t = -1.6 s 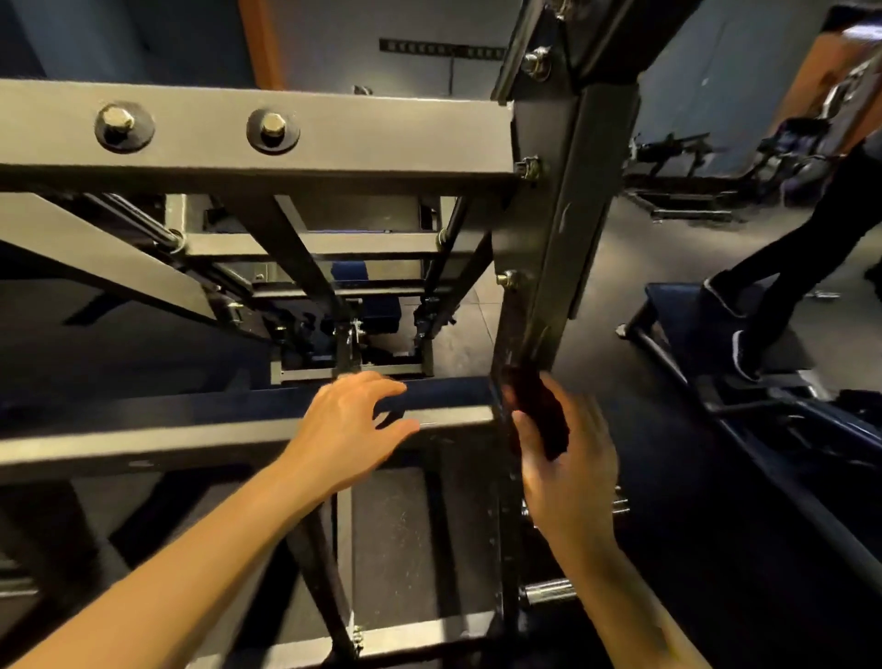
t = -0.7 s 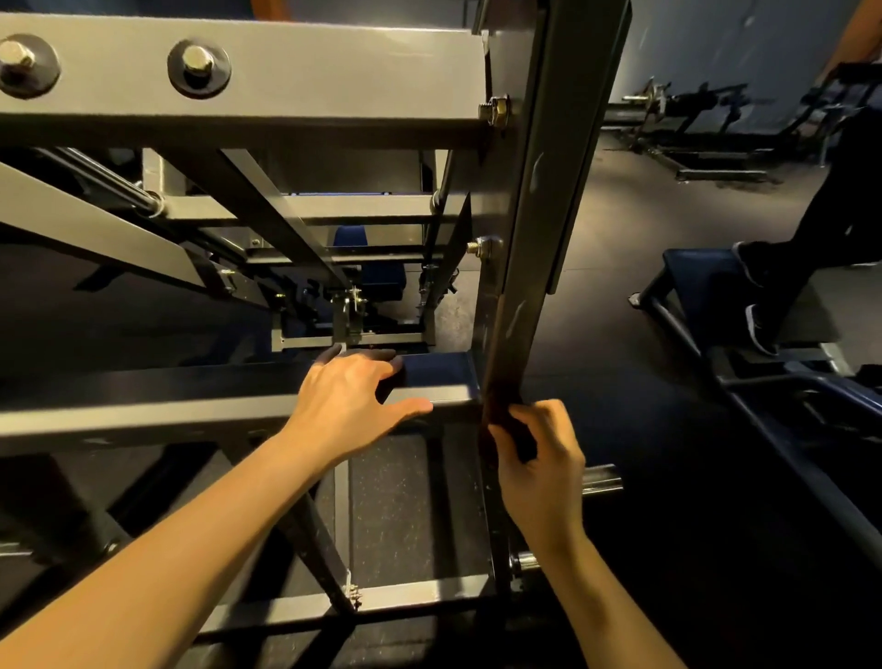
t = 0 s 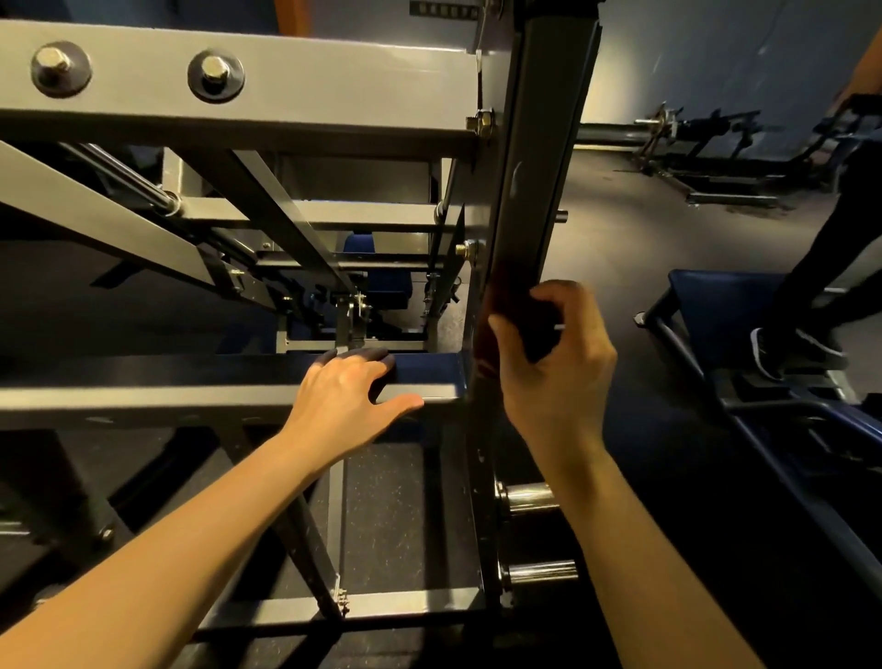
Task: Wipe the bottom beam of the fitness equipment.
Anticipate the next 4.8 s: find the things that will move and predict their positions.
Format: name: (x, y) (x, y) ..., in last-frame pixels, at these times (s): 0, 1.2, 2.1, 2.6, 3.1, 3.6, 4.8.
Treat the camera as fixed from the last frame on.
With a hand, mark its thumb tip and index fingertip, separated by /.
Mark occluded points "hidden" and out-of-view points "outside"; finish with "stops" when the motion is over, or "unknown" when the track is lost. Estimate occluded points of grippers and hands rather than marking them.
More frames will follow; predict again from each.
small reddish-brown cloth: (517, 328) (531, 248) (551, 146) (557, 169) (513, 369) (403, 358) (448, 337)
left hand: (423, 391)/(393, 360) (455, 268)/(467, 242) (471, 273)/(461, 217) (470, 271)/(462, 215) (440, 343)/(444, 302) (400, 332)/(409, 327) (451, 343)/(458, 328)
right hand: (504, 321)/(533, 299) (527, 245)/(535, 227) (545, 145)/(557, 112) (546, 156)/(565, 121) (491, 367)/(508, 328) (475, 384)/(479, 349) (506, 366)/(489, 337)

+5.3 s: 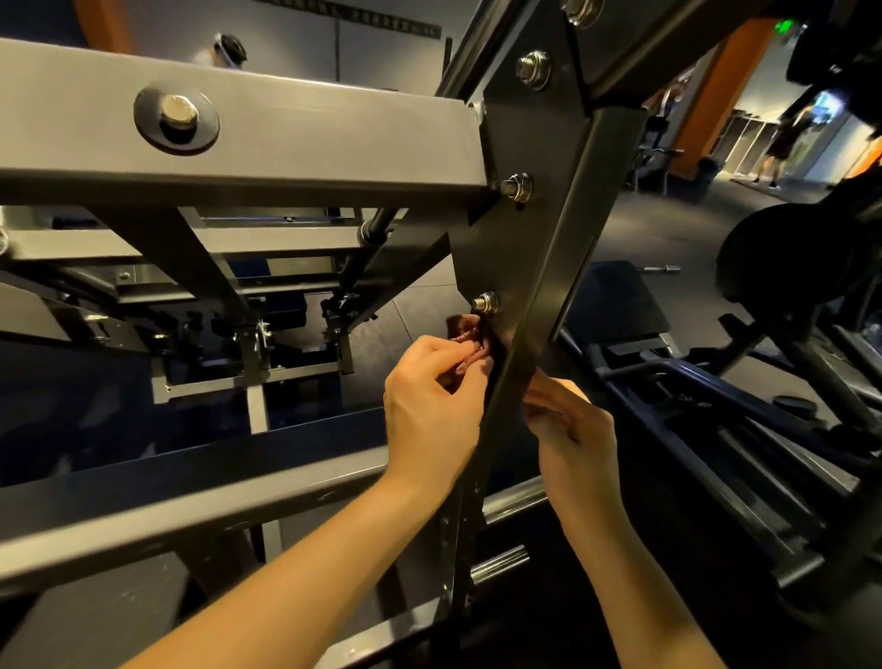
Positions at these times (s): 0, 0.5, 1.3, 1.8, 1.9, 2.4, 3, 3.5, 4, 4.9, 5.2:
small reddish-brown cloth: (469, 350) (461, 358) (463, 430) (460, 418) (467, 429) (457, 538) (510, 493) (397, 509) (424, 498) (355, 516) (233, 554)
left hand: (479, 358)/(482, 348) (465, 361)/(474, 353) (454, 410)/(456, 397) (458, 436)/(466, 403) (462, 442)/(468, 412) (449, 506)/(445, 498) (330, 479)/(321, 437) (296, 490)/(276, 421) (291, 493)/(270, 422) (179, 534)/(165, 435) (183, 530)/(167, 438)
right hand: (529, 403)/(509, 391) (523, 403)/(504, 383) (536, 418)/(519, 404) (524, 453)/(511, 441) (514, 467)/(504, 451) (466, 529)/(470, 508) (504, 473)/(523, 471) (405, 490)/(411, 483) (434, 475)/(428, 468) (367, 500)/(360, 501) (228, 551)/(221, 537)

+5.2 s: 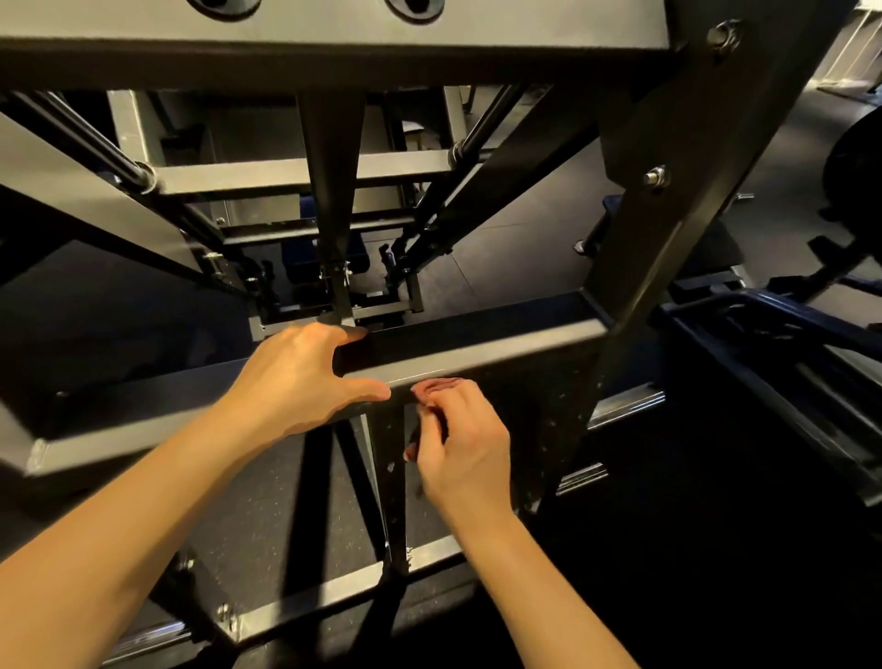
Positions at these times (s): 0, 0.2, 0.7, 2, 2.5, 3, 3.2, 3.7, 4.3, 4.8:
small reddish-brown cloth: (430, 411) (525, 387) (526, 386) (352, 427) (367, 431) (363, 437) (367, 442) (325, 466) (318, 475) (316, 431)
left hand: (395, 387)/(356, 323) (395, 389)/(357, 322) (396, 388)/(356, 324) (314, 405)/(281, 333) (310, 404)/(279, 331) (310, 402)/(280, 329) (309, 405)/(280, 332) (240, 416)/(227, 378) (306, 474)/(290, 450) (305, 444)/(285, 437)
right hand: (426, 409)/(418, 399) (528, 370)/(524, 370) (519, 374)/(524, 369) (342, 432)/(340, 422) (356, 421)/(372, 403) (371, 416)/(363, 416) (369, 420)/(363, 413) (328, 431)/(327, 423) (343, 442)/(334, 439) (369, 388)/(348, 368)

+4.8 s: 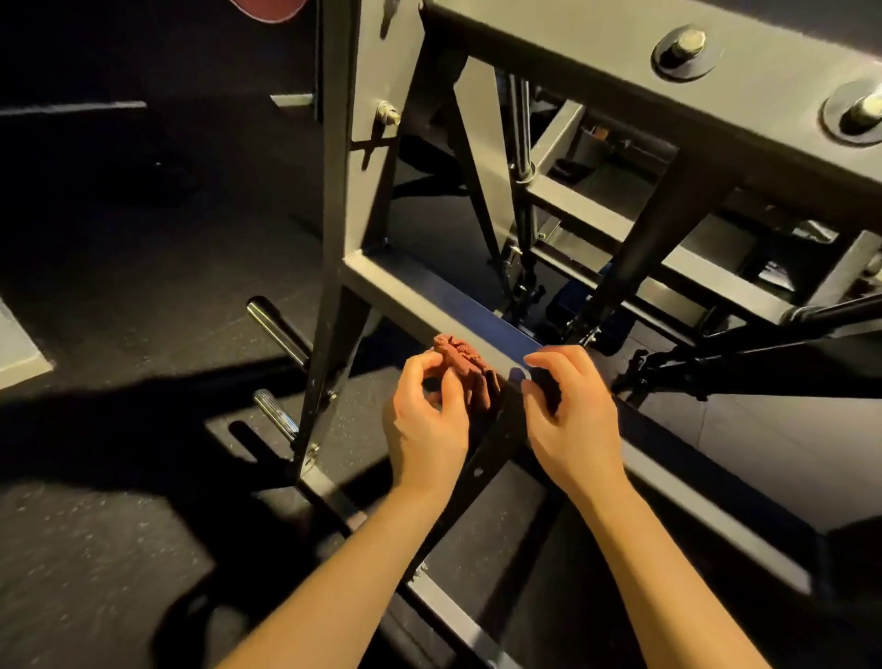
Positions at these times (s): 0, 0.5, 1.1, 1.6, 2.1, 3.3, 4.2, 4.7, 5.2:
small reddish-brown cloth: (464, 372) (429, 345) (431, 349) (430, 349) (397, 323) (355, 340) (449, 508) (477, 473) (477, 469)
left hand: (452, 373)/(447, 356) (431, 340)/(420, 335) (429, 349)/(424, 340) (428, 342)/(424, 339) (397, 315)/(395, 311) (354, 336)/(354, 335) (444, 484)/(460, 476) (460, 469)/(473, 454) (472, 455)/(474, 441)
right hand: (522, 385)/(523, 359) (492, 399)/(507, 355) (489, 398)/(510, 352) (486, 398)/(507, 356) (473, 379)/(490, 337) (433, 351)/(450, 327) (479, 509)/(471, 489) (491, 483)/(509, 461) (489, 473)/(499, 475)

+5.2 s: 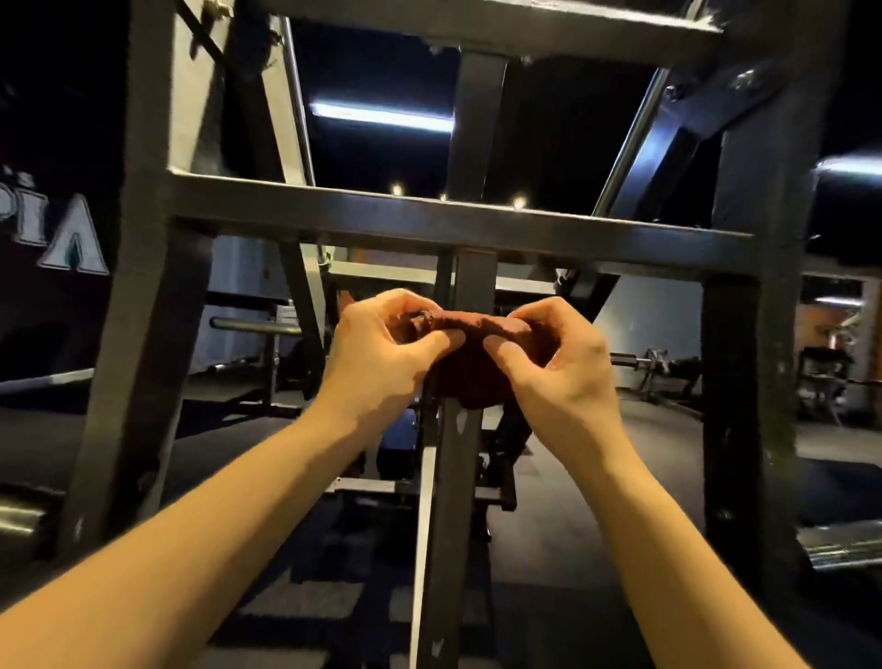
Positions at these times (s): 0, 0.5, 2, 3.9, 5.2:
small reddish-brown cloth: (471, 353) (478, 311) (457, 389) (441, 654) outside
left hand: (456, 332)/(448, 314) (455, 294)/(442, 295) (401, 364)/(430, 376) (408, 514)/(423, 528) (429, 562)/(429, 557)
right hand: (489, 337)/(502, 324) (456, 322)/(491, 287) (468, 407)/(470, 390) outside/(435, 626) outside

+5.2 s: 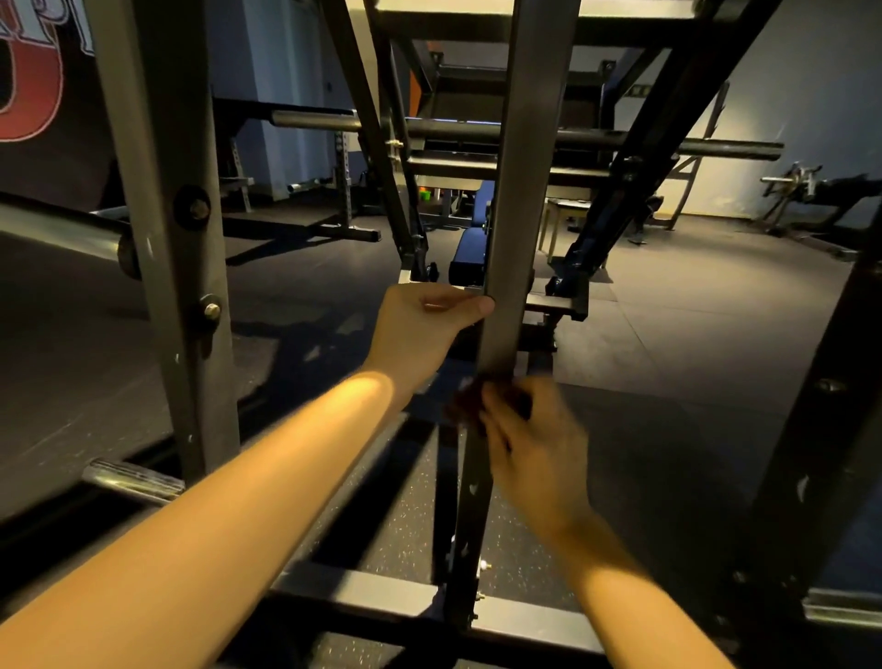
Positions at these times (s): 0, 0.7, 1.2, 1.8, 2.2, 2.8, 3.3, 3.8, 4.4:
small reddish-brown cloth: (485, 403) (471, 495) (466, 523) (467, 515) (460, 525) (464, 525) (457, 584) (454, 584) (447, 576)
left hand: (484, 302)/(484, 300) (472, 403)/(469, 392) (473, 415)/(460, 427) (467, 435)/(463, 433) (455, 465)/(456, 464) (461, 463)/(461, 462) (463, 491)/(460, 485) stops
right hand: (485, 417)/(482, 400) (466, 505)/(475, 493) (461, 527)/(469, 524) (467, 508)/(479, 505) (462, 516)/(472, 519) (469, 523)/(476, 523) (469, 574)/(461, 583) (473, 577)/(464, 585) (470, 581)/(459, 590)

